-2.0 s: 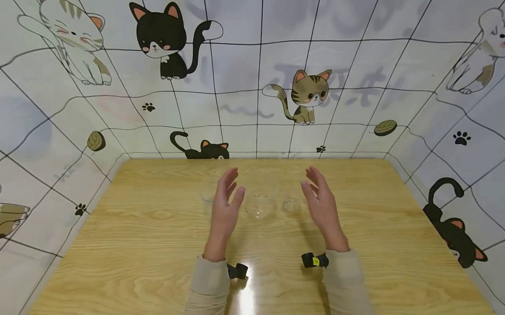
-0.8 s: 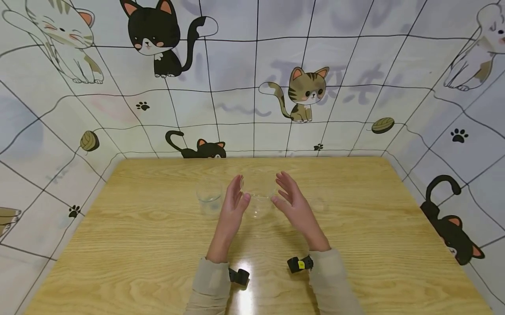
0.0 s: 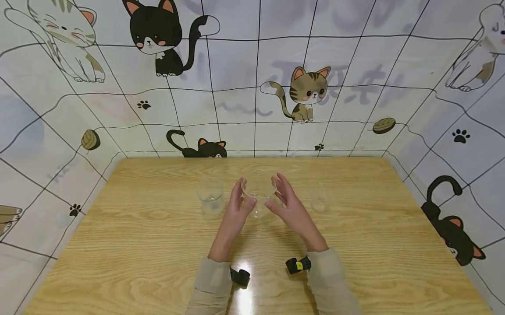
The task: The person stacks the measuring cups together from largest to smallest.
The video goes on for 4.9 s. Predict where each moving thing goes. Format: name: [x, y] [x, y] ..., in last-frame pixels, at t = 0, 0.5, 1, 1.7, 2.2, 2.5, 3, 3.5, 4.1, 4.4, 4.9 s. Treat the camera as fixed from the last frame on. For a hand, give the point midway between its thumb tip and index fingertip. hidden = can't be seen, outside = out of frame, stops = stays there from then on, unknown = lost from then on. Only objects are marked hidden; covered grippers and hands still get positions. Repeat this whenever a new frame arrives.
largest clear measuring cup: [260, 198] [259, 198] [259, 198] [259, 201] [259, 203] [258, 205] [257, 209] [258, 215] [259, 220] stops
left hand: [251, 188] [252, 190] [254, 192] [254, 196] [255, 199] [255, 201] [255, 203] [257, 207] [258, 213] stops
right hand: [276, 187] [275, 189] [273, 191] [271, 193] [271, 195] [271, 196] [269, 202] [268, 205] [266, 210] stops

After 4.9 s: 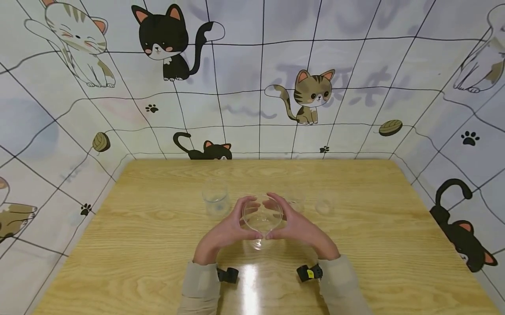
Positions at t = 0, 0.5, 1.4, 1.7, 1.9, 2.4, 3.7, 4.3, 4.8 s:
left hand: [261, 217] [260, 217] [260, 217] [259, 216] [258, 210] [249, 199] [210, 185] [214, 188] [216, 190]

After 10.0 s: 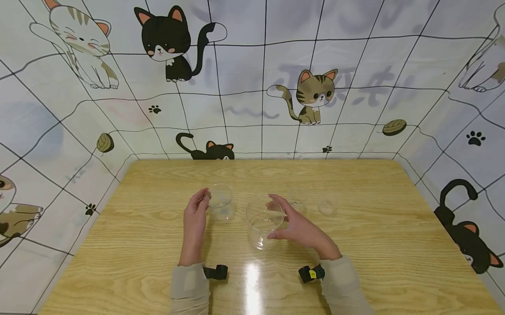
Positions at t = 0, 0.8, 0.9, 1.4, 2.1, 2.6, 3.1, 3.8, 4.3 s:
left hand: [209, 193] [209, 195] [210, 194] [209, 194] [212, 193] [220, 199] stops

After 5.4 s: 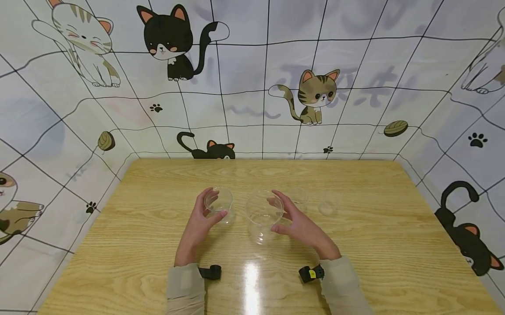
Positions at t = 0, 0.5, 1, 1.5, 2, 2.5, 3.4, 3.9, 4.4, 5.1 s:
medium clear measuring cup with blue markings: [220, 206] [220, 206] [221, 206] [223, 206] [223, 205] [224, 204] [227, 199] [226, 198] stops
left hand: [221, 200] [221, 200] [222, 200] [224, 200] [223, 199] [225, 197] [229, 193] [227, 192] stops

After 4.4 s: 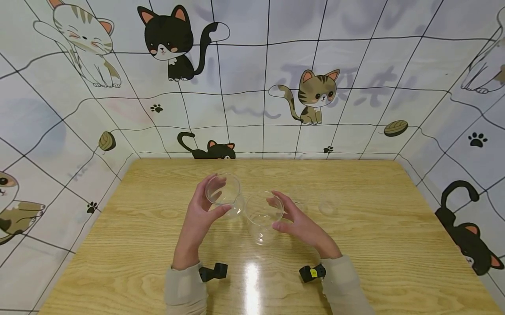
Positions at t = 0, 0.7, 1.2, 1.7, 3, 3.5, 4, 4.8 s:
medium clear measuring cup with blue markings: [226, 195] [226, 194] [232, 194] [235, 194] [245, 195] [250, 196] [255, 198] [259, 202]
left hand: [225, 191] [226, 189] [232, 190] [234, 190] [245, 191] [251, 192] [255, 194] [259, 197]

